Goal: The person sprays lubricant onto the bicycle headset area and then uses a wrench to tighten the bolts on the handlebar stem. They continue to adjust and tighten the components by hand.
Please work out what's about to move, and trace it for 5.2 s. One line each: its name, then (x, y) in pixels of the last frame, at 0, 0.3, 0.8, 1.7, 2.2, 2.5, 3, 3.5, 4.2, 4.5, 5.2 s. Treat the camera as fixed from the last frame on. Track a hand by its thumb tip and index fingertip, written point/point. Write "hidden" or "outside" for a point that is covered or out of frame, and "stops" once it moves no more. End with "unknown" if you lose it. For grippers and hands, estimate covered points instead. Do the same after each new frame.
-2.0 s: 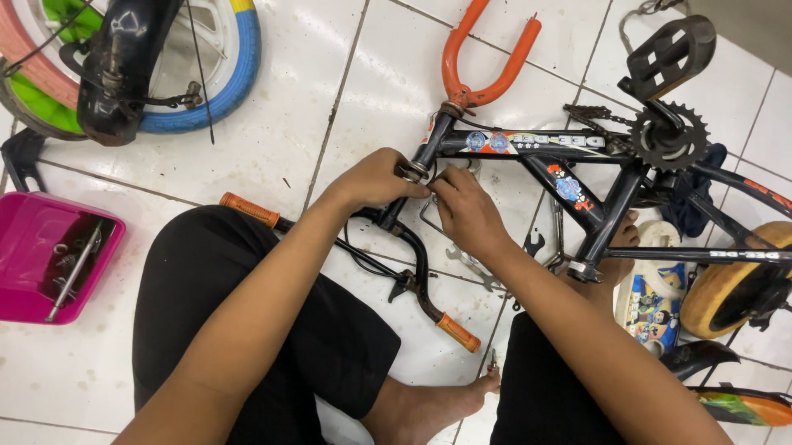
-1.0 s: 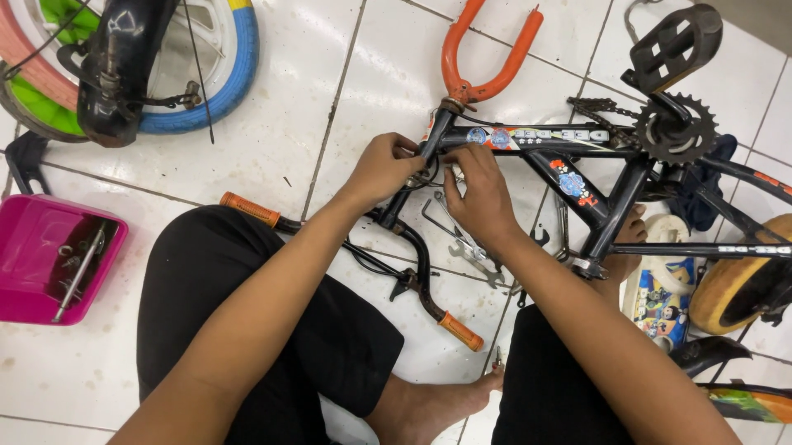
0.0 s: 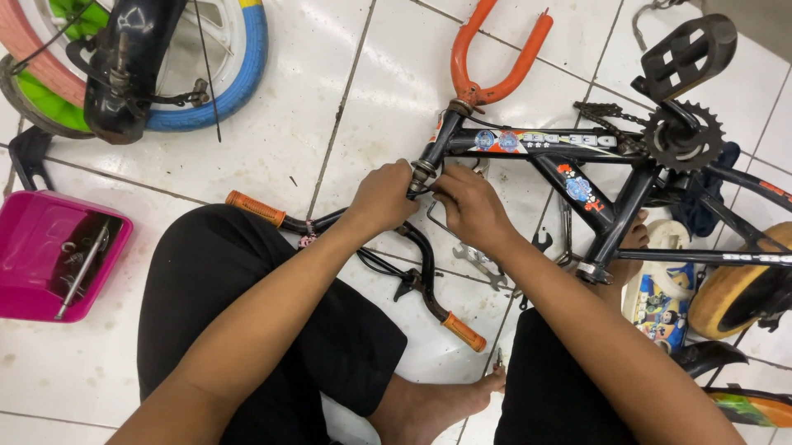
black children's bicycle frame with orange fork and handlebar grips: (575, 187) (579, 179) (582, 179) (577, 179) (578, 178) (589, 177) (602, 169) (597, 174) (618, 175) (637, 169) (631, 159)
left hand: (413, 200)/(404, 187) (418, 202)/(408, 173) (398, 221)/(397, 171) (395, 219)/(418, 183) (429, 205)/(427, 197) (418, 202)/(433, 191) (433, 202)/(439, 179) (445, 191)/(421, 194) (443, 185)/(423, 195) (473, 177)/(451, 186) (459, 183)/(454, 179)
right hand: (433, 189)/(432, 195) (433, 191)/(434, 191) (429, 193)/(428, 202) (455, 155)/(437, 131) (501, 136)/(500, 122) (503, 144)/(504, 121) (514, 138)/(512, 116) (515, 141)/(503, 114) (519, 137)/(511, 117) (535, 127)/(523, 103) (544, 147)/(564, 84)

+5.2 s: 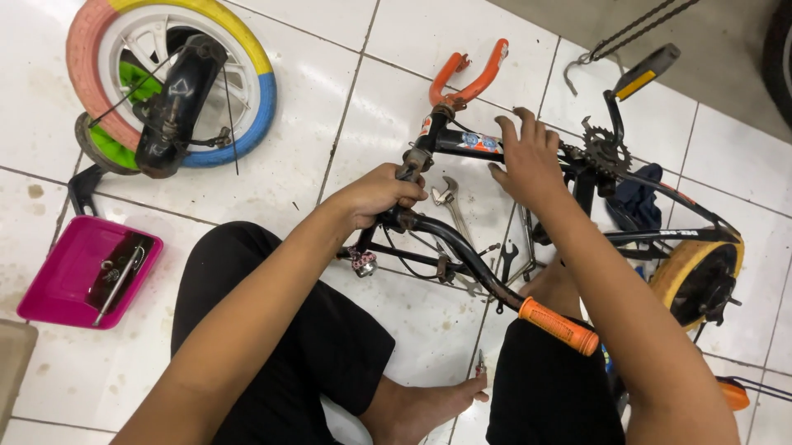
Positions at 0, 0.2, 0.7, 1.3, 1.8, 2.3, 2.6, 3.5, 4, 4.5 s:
black children's bicycle frame with orange fork and handlebar grips: (551, 171) (548, 174) (533, 187) (538, 185) (531, 189) (559, 181) (586, 181) (555, 185) (550, 190) (534, 195)
left hand: (426, 194)/(423, 191) (428, 194)/(425, 189) (423, 183)/(416, 188) (409, 194)/(405, 186) (404, 214)/(380, 171) (434, 226)/(404, 146) (452, 206)/(458, 203) (359, 223)/(375, 193) (341, 215)/(362, 185) (362, 226)/(379, 198)
right hand: (493, 167)/(501, 120) (509, 191)/(511, 155) (414, 292)/(426, 241) (460, 239)/(469, 214) (419, 242)/(435, 233) (454, 255)/(451, 239) (467, 255)/(436, 250) (437, 273)/(435, 259) (408, 278)/(411, 249) (398, 279)/(403, 255)

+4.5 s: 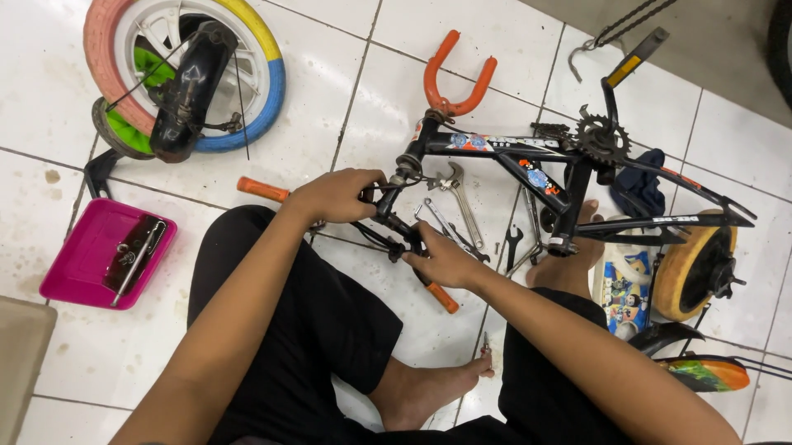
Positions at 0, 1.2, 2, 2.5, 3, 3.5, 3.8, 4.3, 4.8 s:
black children's bicycle frame with orange fork and handlebar grips: (537, 178) (521, 184) stops
left hand: (370, 208)/(387, 182) (396, 174)/(391, 189) (397, 174)/(388, 186) (404, 178)/(385, 184) (397, 166)/(389, 181) (395, 162)/(390, 169) (388, 174)/(393, 166) (395, 163)/(387, 165) (401, 168)/(390, 172)
right hand: (404, 260)/(410, 238) (416, 208)/(411, 189) (410, 211)/(411, 191) (414, 218)/(411, 192) (410, 196)/(410, 183) (406, 188)/(408, 181) stops

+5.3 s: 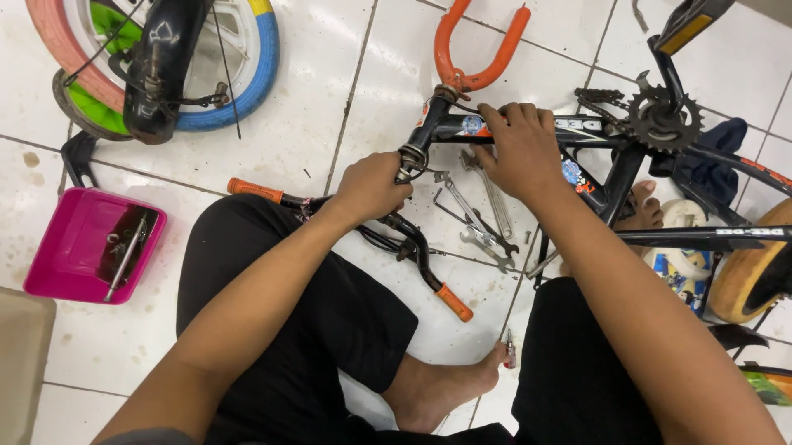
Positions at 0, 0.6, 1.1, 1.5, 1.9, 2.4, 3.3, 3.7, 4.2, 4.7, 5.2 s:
black children's bicycle frame with orange fork and handlebar grips: (570, 172) (578, 167) (595, 164) (586, 160) (583, 162) (578, 167) stops
left hand: (409, 186)/(401, 187) (405, 177)/(396, 181) (409, 172)/(396, 157) (410, 180)/(399, 165) (420, 196)/(404, 164) (414, 154)/(410, 156) (398, 159)/(414, 141) (398, 166)/(411, 131) (397, 160)/(406, 123) (431, 184)/(427, 163) (426, 202)/(427, 185)
right hand: (476, 148)/(482, 108) (514, 135)/(518, 118) (543, 126)/(545, 106) (537, 127)/(538, 106) (530, 131)/(536, 113) (524, 138)/(528, 119) (519, 143)/(523, 122) stops

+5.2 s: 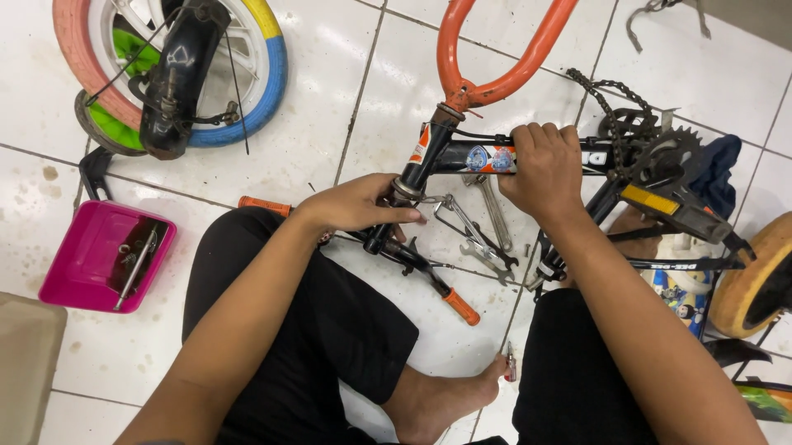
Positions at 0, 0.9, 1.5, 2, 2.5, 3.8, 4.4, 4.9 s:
black children's bicycle frame with orange fork and handlebar grips: (568, 185) (568, 189) (567, 190) (567, 190) (567, 186) (557, 201) stops
left hand: (423, 220)/(425, 203) (416, 181)/(414, 188) (405, 186)/(412, 187) (400, 182)/(411, 170) (407, 183)/(421, 174) (415, 183)/(426, 178) (421, 187)/(421, 168) (427, 191)/(428, 164)
right hand: (512, 164)/(517, 144) (510, 163)/(516, 144) (510, 165)/(514, 143) (514, 164)/(516, 144) (512, 163)/(516, 148) (473, 167)/(480, 107) (470, 159)/(478, 104) (473, 159)/(486, 101)

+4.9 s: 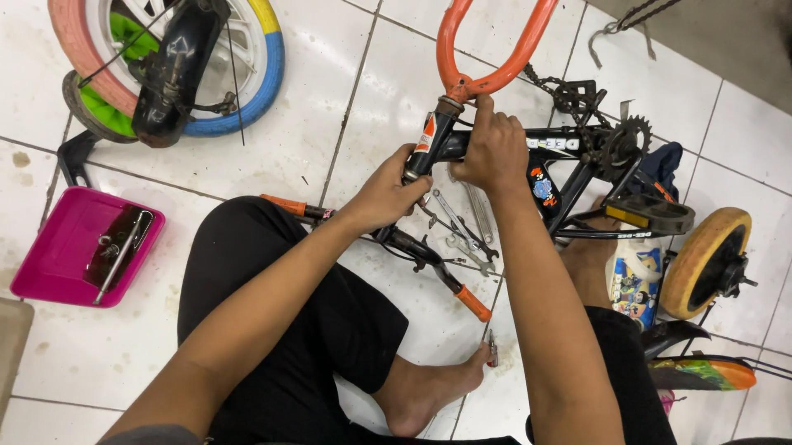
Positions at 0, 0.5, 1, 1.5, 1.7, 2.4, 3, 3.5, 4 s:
left hand: (430, 179)/(428, 155) (439, 178)/(437, 158) (444, 185)/(445, 176) (442, 187)/(441, 177) (443, 191)/(440, 180) (440, 180)/(431, 182) (433, 178)/(424, 186) (434, 186)/(417, 178) (428, 183)/(415, 182)
right hand: (465, 155)/(479, 101) (473, 150)/(491, 103) (476, 155)/(493, 105) (476, 157)/(492, 111) (474, 157)/(489, 113) (494, 176)/(496, 132) (464, 158)/(477, 132) (467, 164)/(479, 144) (466, 170)/(477, 142)

